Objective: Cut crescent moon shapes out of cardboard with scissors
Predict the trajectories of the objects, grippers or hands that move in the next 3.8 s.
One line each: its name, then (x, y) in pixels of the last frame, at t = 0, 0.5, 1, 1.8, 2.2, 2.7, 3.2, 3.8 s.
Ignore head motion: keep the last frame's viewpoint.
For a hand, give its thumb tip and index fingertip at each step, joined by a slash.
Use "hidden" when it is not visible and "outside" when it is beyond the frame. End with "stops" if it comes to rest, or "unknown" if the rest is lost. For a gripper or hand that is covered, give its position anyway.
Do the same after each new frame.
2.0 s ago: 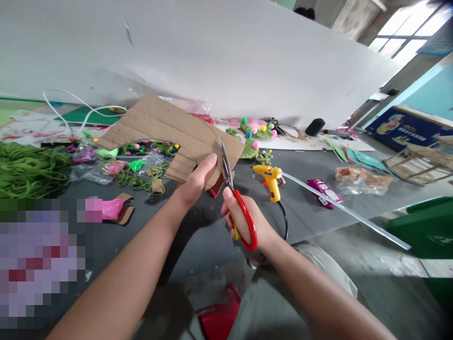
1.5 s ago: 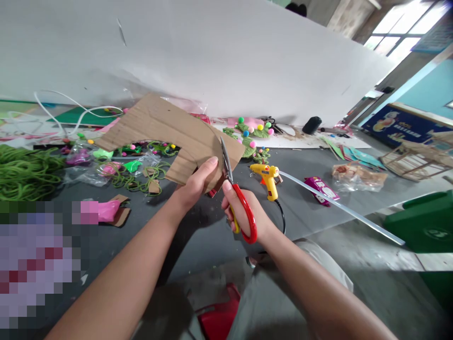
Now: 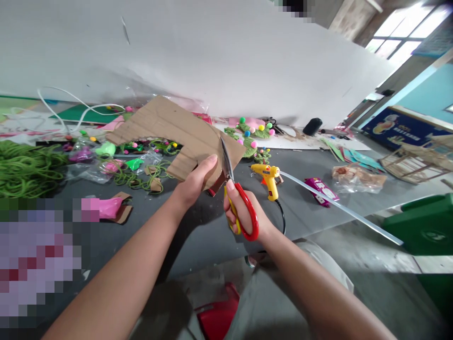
brown cardboard sheet: (184, 133) (189, 133) (192, 133) (193, 133) (195, 134) (192, 133) (189, 132) (193, 133)
left hand: (219, 154)/(223, 170) (225, 158)/(227, 177) (226, 162)/(226, 177) (221, 159)/(226, 173) (225, 162)/(227, 178) (222, 160)/(225, 174) (219, 160)/(221, 180) (222, 162)/(226, 179)
right hand: (223, 180)/(227, 208) (226, 183)/(231, 210) (226, 180)/(233, 207) (227, 186)/(233, 209) (227, 186)/(241, 211) (222, 186)/(237, 209) (228, 176)/(231, 205) (226, 180)/(238, 207)

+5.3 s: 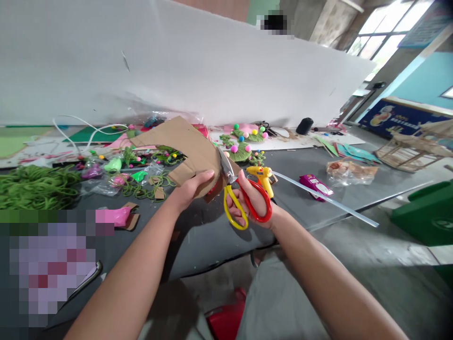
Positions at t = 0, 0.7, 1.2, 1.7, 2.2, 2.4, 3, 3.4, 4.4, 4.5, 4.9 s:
brown cardboard sheet: (190, 144) (195, 149) (186, 143) (188, 144) (189, 146) (187, 146) (185, 147) (195, 148) (198, 150) stops
right hand: (239, 168)/(231, 205) (222, 179)/(237, 204) (225, 184)/(230, 212) (221, 183)/(227, 211) (219, 185)/(229, 212) (218, 186)/(231, 211) (229, 177)/(231, 206) (231, 177)/(233, 206) (226, 187)/(244, 208) (227, 185)/(242, 208) (233, 182)/(241, 207)

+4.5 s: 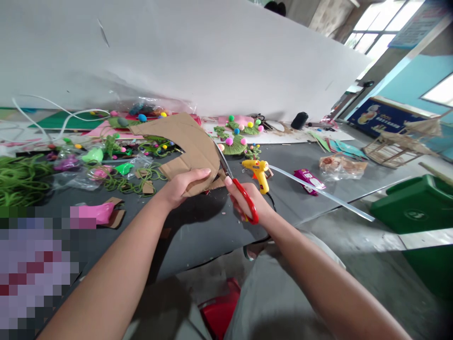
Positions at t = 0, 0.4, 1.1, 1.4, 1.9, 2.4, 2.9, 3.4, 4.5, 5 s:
brown cardboard sheet: (190, 140) (193, 139) (195, 140) (195, 139) (190, 136) (180, 132) stops
left hand: (211, 169)/(215, 175) (214, 173)/(213, 183) (215, 174)/(218, 179) (215, 173)/(220, 177) (213, 168)/(219, 176) (214, 163)/(222, 170) (216, 164)/(228, 173) (214, 165)/(225, 170) stops
right hand: (222, 178)/(238, 202) (228, 176)/(237, 202) (227, 177)/(241, 203) (225, 180)/(245, 201) (228, 175)/(236, 200) (223, 182)/(227, 209) (218, 183)/(227, 209) (216, 185)/(232, 211) (219, 186)/(233, 205) (216, 188)/(234, 205)

